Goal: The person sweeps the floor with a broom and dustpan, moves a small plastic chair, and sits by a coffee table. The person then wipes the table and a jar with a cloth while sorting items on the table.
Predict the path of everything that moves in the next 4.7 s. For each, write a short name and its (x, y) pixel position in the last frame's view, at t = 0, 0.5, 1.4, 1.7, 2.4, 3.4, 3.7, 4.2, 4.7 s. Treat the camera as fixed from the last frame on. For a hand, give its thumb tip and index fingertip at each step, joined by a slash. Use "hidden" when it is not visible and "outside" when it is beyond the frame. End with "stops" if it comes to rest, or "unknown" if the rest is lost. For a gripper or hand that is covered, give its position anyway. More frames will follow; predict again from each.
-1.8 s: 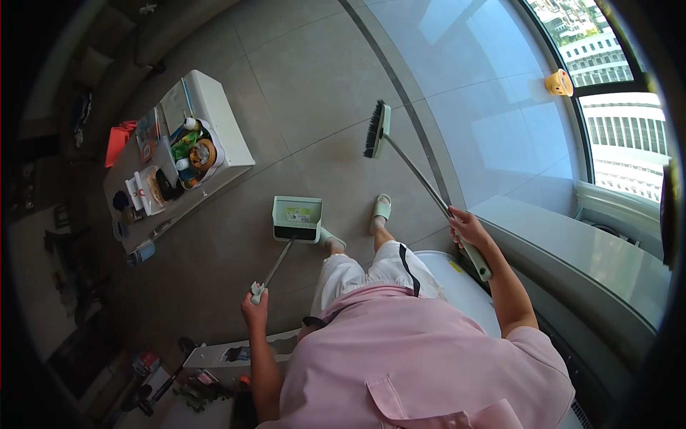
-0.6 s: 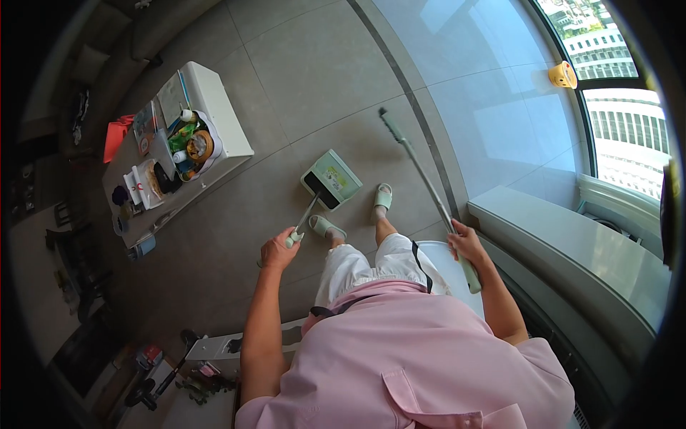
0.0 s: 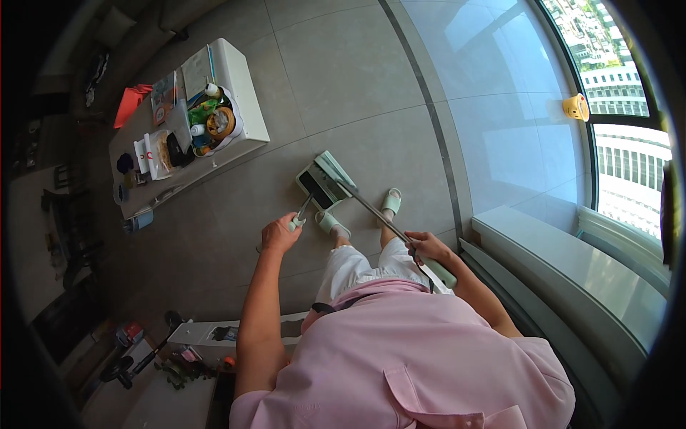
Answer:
pale green broom: (362, 199) (437, 161) (279, 230) (298, 188) (384, 181) (281, 67) (265, 131) (260, 143) (343, 128)
pale green long-handled dustpan: (322, 184) (280, 203) (237, 237) (239, 239) (240, 235) (238, 172) (235, 178) (234, 189) (244, 186)
left hand: (301, 225)/(295, 215) (267, 245)/(262, 237) (253, 250)/(249, 244) (253, 257)/(249, 248) (248, 267)/(242, 261) (244, 208)/(238, 211) (241, 208)/(237, 211) (247, 213)/(242, 212) (250, 213)/(244, 209)
right hand: (406, 245)/(404, 234) (454, 194)/(453, 194) (358, 254)/(358, 243) (364, 239)/(371, 215) (434, 228)/(439, 221) (339, 98)/(337, 91) (336, 131)/(331, 122) (342, 135)/(341, 122) (392, 186)/(390, 172)

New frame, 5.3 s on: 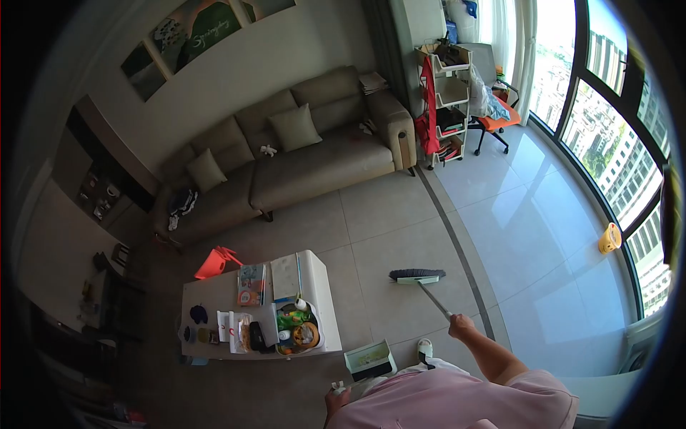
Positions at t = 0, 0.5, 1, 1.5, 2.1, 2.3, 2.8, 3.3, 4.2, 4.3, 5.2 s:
pale green broom: (427, 293) (426, 257) (402, 224) (366, 195) (304, 183) (289, 187) (255, 200) (233, 207) (228, 192) (230, 191) (257, 179)
pale green long-handled dustpan: (370, 364) (397, 278) (357, 224) (320, 201) (289, 180) (277, 183) (247, 196) (224, 206) (228, 217) (230, 218) (298, 192)
left hand: (348, 387)/(345, 390) (365, 325)/(363, 330) (352, 247)/(348, 249) (326, 212)/(322, 216) (301, 186)/(298, 194) (289, 188)/(288, 195) (258, 197)/(256, 204) (237, 199)/(238, 207) (235, 210)/(235, 216) (237, 207)/(237, 215) (304, 178)/(309, 185)
right hand: (453, 327)/(453, 324) (463, 295)/(461, 290) (457, 250)/(450, 244) (415, 192)/(409, 191) (341, 162)/(335, 164) (323, 166)/(317, 168) (282, 176)/(278, 179) (252, 194)/(251, 198) (232, 160)/(233, 167) (233, 155)/(234, 162) (239, 151)/(241, 160)

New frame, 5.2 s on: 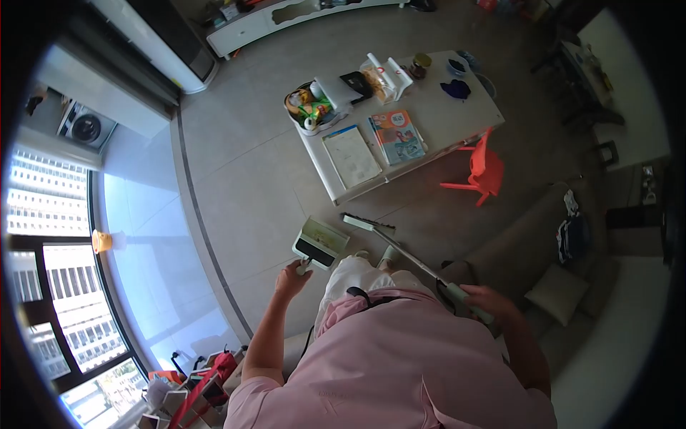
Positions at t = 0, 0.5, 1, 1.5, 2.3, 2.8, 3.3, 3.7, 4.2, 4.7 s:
pale green broom: (393, 245) (347, 235) (296, 214) (221, 192) (117, 174) (90, 170) (84, 145) (76, 134) (83, 117) (95, 109)
pale green long-handled dustpan: (319, 246) (278, 253) (227, 253) (170, 267) (104, 235) (86, 223) (72, 181) (73, 159) (84, 137) (89, 131)
left hand: (311, 272)/(305, 262) (266, 300)/(263, 303) (244, 344)/(246, 348) (181, 308)/(183, 313) unknown
right hand: (465, 299)/(457, 287) (432, 278)/(418, 262) (364, 235)/(357, 224) (249, 195)/(251, 196) unknown

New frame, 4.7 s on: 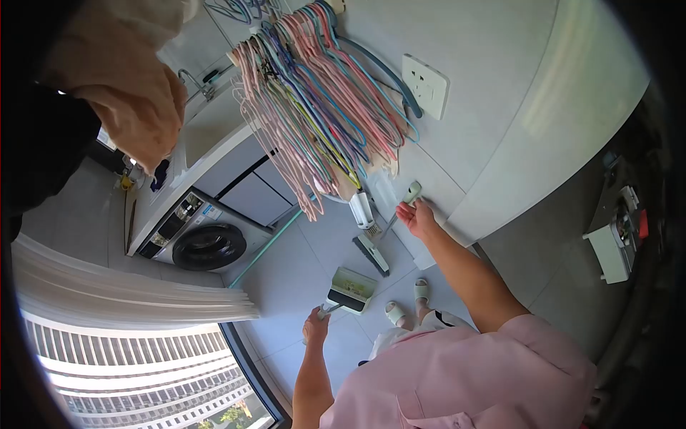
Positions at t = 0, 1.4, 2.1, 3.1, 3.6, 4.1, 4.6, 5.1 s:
pale green broom: (382, 238) (475, 302) hidden hidden hidden hidden hidden hidden
left hand: (329, 315)/(318, 308) (514, 333)/(513, 327) (588, 297)/(584, 295) (626, 294)/(624, 295) (644, 274)/(642, 274) (645, 285)/(643, 288) (650, 263)/(648, 265) (653, 278)/(651, 280)
right hand: (417, 196)/(408, 201) (563, 367)/(558, 364) (556, 397)/(553, 396) (632, 345)/(631, 346) (642, 330)/(641, 331) unknown

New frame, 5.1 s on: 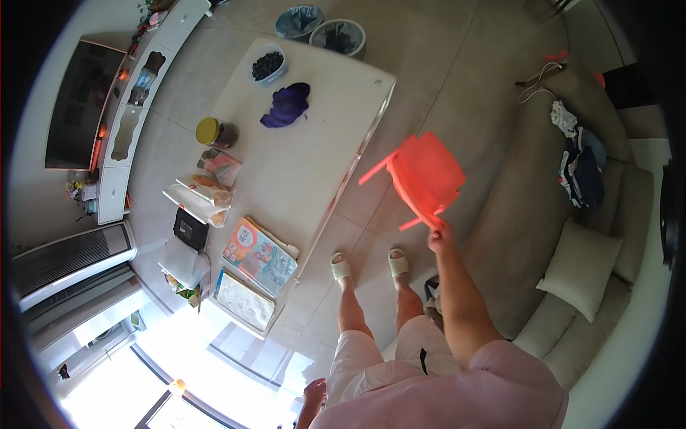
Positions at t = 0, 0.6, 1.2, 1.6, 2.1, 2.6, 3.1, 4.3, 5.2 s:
small red plastic chair: (424, 178) (443, 232) (398, 199) stops
dark purple cloth: (286, 104) (286, 104) (286, 104) (286, 104) (258, 109) (262, 110) (332, 134) (346, 94) (325, 77)
plastic tub of blueberries: (268, 65) (268, 65) (268, 65) (268, 65) (268, 65) (268, 65) (268, 65) (268, 65) (277, 130)
left hand: (323, 383)/(324, 381) (335, 381)/(334, 378) (288, 308)/(291, 305) (282, 239)/(278, 232) (297, 195)/(278, 197) (297, 196)/(278, 197) (297, 196)/(278, 195) (286, 165)/(265, 162) (290, 149)/(277, 149)
right hand: (439, 216)/(439, 219) (493, 232)/(495, 230) (420, 168)/(426, 157) (294, 120)/(281, 104) (255, 122)/(242, 117) (258, 125)/(248, 120) (337, 144)/(323, 136) (344, 105)/(333, 99) (320, 85)/(312, 78)

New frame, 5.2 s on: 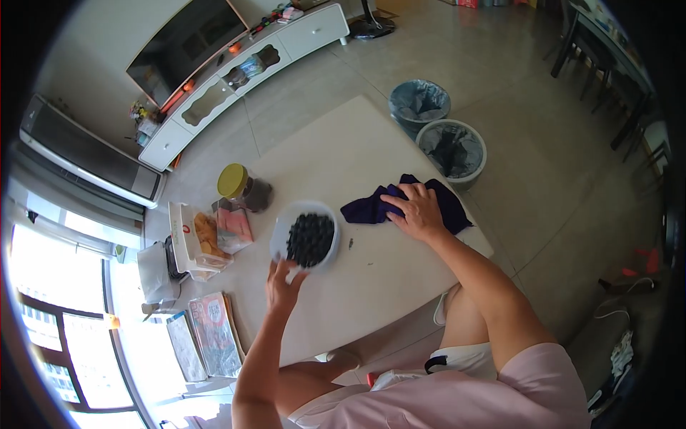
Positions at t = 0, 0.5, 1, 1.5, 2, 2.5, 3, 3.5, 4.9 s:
dark purple cloth: (405, 205) (380, 126) (311, 148) (392, 248) (307, 144) (367, 228) (381, 169) (369, 173) (396, 276)
plastic tub of blueberries: (307, 237) (297, 269) (298, 267) (294, 267) (295, 266) (293, 267) (292, 266) (289, 267) (356, 136)
left hand: (305, 272)/(291, 262) (303, 304)/(263, 278) (302, 304)/(266, 278) (302, 305)/(263, 279) (300, 305)/(267, 276) (300, 304)/(265, 278) (299, 303)/(265, 276) (298, 303)/(258, 277) (296, 161)/(251, 150)
right hand: (391, 214)/(386, 198) (363, 128)/(365, 115) (287, 161)/(285, 150) (378, 273)/(362, 260) (284, 154)/(280, 144) (354, 255)/(342, 240) (371, 178)/(357, 164) (348, 190)/(345, 175) (389, 307)/(376, 288)

